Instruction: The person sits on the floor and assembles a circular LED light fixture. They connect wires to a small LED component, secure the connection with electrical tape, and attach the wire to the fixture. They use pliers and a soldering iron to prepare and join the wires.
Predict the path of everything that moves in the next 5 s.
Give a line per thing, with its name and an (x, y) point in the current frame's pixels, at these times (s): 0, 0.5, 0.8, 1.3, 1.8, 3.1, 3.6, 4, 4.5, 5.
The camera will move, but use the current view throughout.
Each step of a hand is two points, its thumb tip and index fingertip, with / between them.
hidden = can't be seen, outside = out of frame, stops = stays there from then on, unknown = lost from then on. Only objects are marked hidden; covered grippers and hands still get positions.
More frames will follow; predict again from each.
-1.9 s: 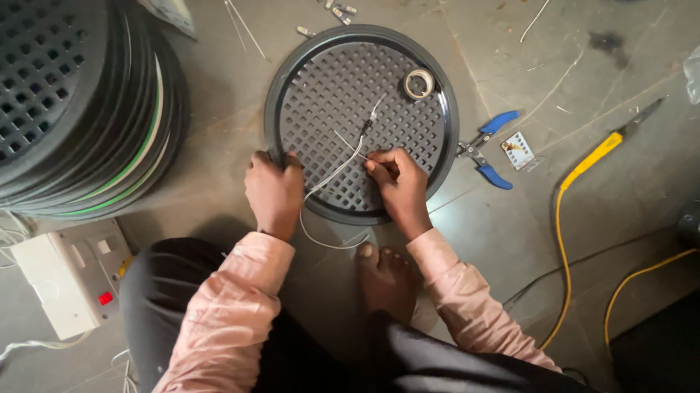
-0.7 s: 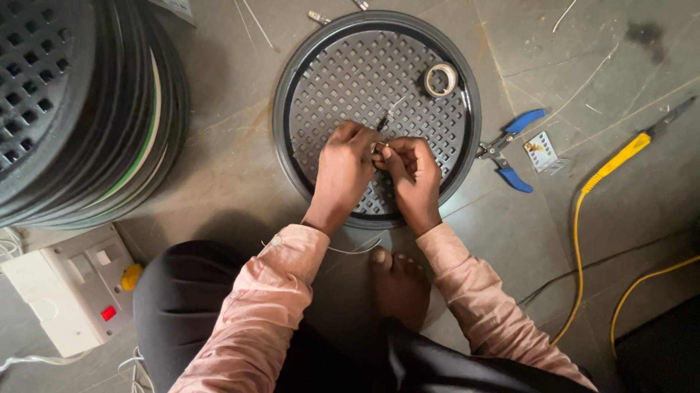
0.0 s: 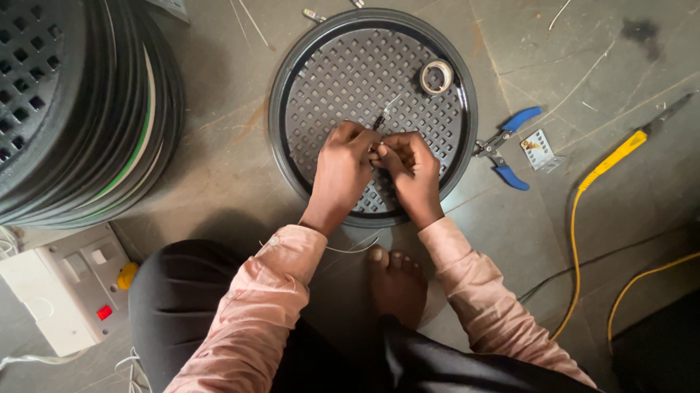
blue-handled wire cutters: (502, 148) (502, 148) (502, 148) (502, 148) (502, 148) (502, 148) (521, 153) (539, 168) (420, 181) (431, 112)
left hand: (366, 147)/(377, 136) (369, 146)/(377, 138) (363, 147)/(373, 129) (360, 151)/(367, 145) (357, 158)/(363, 148) (369, 142)/(364, 142) (381, 139)/(369, 109) (379, 117)/(383, 111) (378, 105)/(379, 102) (387, 109)/(385, 104)
right hand: (383, 148)/(386, 143) (379, 147)/(383, 144) (380, 146)/(382, 143) (388, 148)/(380, 139) (390, 148)/(391, 140) (416, 161)/(421, 157) (489, 166)/(505, 152) (523, 167)/(549, 154) (396, 183)/(402, 172) (411, 127)/(408, 117)

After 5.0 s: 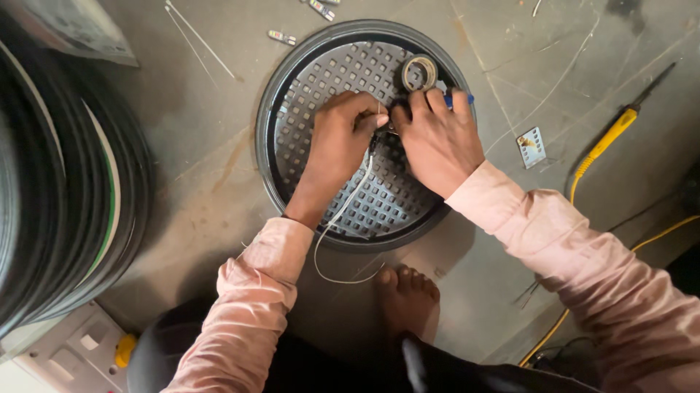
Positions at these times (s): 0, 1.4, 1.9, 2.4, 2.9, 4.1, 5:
blue-handled wire cutters: (429, 112) (392, 181) (424, 166) (415, 176) (393, 193) (353, 197) (515, 215)
left hand: (381, 118)/(379, 112) (371, 147)/(371, 148) (374, 155)/(376, 153) (365, 158)/(366, 152) (327, 226)/(337, 207) (270, 197)/(272, 196) (298, 201)/(272, 203)
right hand: (410, 131)/(405, 122) (403, 202)/(397, 177) (397, 188)/(392, 172) (393, 198)/(389, 177) (363, 220)/(361, 209) (329, 224)/(318, 200) (453, 147)/(464, 120)

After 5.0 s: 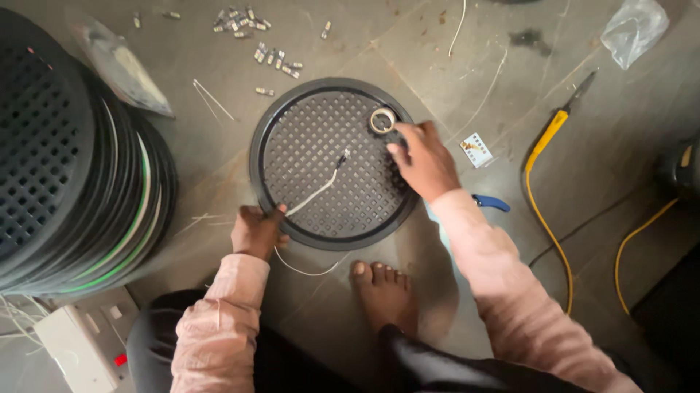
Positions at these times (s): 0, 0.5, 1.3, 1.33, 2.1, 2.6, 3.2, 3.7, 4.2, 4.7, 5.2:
round black grille with red rim: (337, 164) (326, 142) (441, 199) (443, 187) outside outside outside outside outside outside outside
roll of black electrical tape: (382, 121) (473, 166) hidden hidden (464, 184) stops
left hand: (283, 208)/(264, 214) (280, 184)/(263, 170) (396, 239)/(410, 203) (389, 223)/(393, 190) (386, 67)/(371, 64) (389, 66)/(374, 63) (389, 68)/(375, 66) (388, 64)/(375, 62) (378, 70)/(365, 72) (387, 68)/(375, 63) (382, 70)/(372, 67)
right hand: (393, 149)/(397, 128) (469, 182)/(488, 171) (524, 201)/(514, 177) (534, 198)/(525, 173) outside outside outside outside outside outside outside

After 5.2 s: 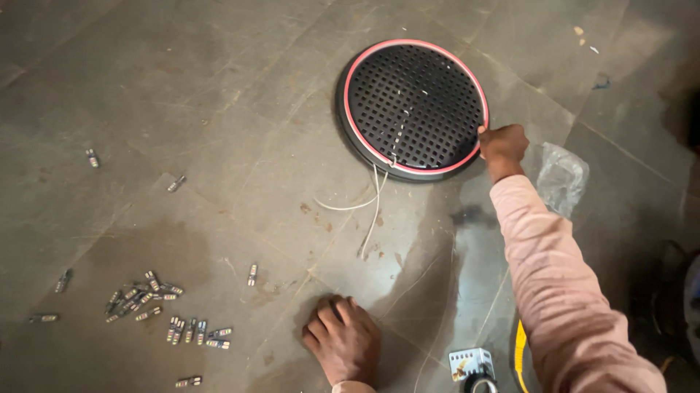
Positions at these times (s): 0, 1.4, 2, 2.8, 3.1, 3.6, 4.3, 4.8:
right hand: (482, 130)/(490, 143) outside outside outside unknown

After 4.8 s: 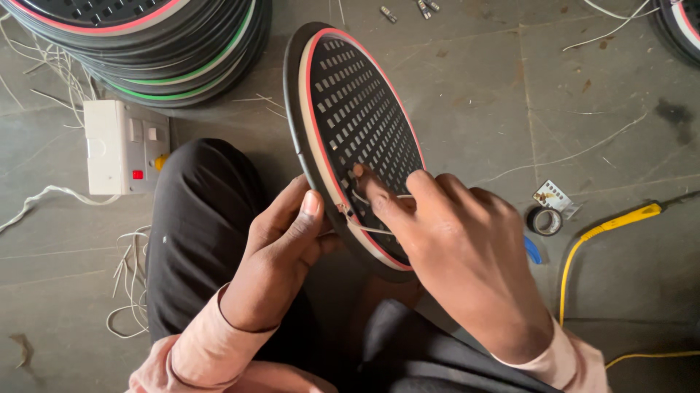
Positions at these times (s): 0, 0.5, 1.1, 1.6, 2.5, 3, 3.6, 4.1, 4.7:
round black grille with red rim: (359, 147) (367, 151) (477, 159) (488, 129) (397, 141) (384, 149) stops
blue-handled wire cutters: (532, 249) (532, 249) (532, 249) (532, 249) (532, 249) (522, 231) (433, 234) (424, 237) (401, 256)
tangled bundle of white wire: (130, 281) (130, 281) (130, 281) (130, 281) (130, 281) (130, 281) (130, 281) (149, 269) outside
left hand: (313, 195)/(350, 170) (332, 211)/(363, 182) (459, 232)/(478, 205) (452, 143)/(468, 137) (404, 137)/(407, 120) (345, 93)/(338, 89) (34, 205)/(29, 213) (143, 297)/(133, 290) outside
right hand: (407, 220)/(368, 173) (401, 223)/(385, 162) (521, 161)/(538, 118) (602, 173)/(584, 160) (477, 240)/(467, 241) (500, 242)/(528, 238) (439, 228)/(443, 212) (439, 224)/(439, 209) (408, 235)/(410, 223)

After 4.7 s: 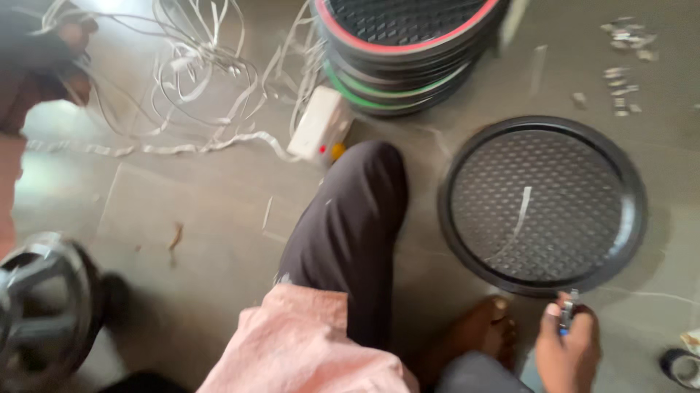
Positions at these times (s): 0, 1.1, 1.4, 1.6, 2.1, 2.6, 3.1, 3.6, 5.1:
blue-handled wire cutters: (567, 316) outside outside outside outside outside outside outside outside
tangled bundle of white wire: (191, 66) (678, 287) outside outside outside outside (690, 287) outside (688, 314)
left hand: (191, 50)/(195, 61) (605, 389)/(655, 385) (684, 275)/(684, 250) (662, 302)/(669, 305) (688, 310)/(673, 302) (677, 260)/(699, 243) outside outside outside
right hand: (552, 307)/(560, 298) outside outside outside outside outside outside outside outside

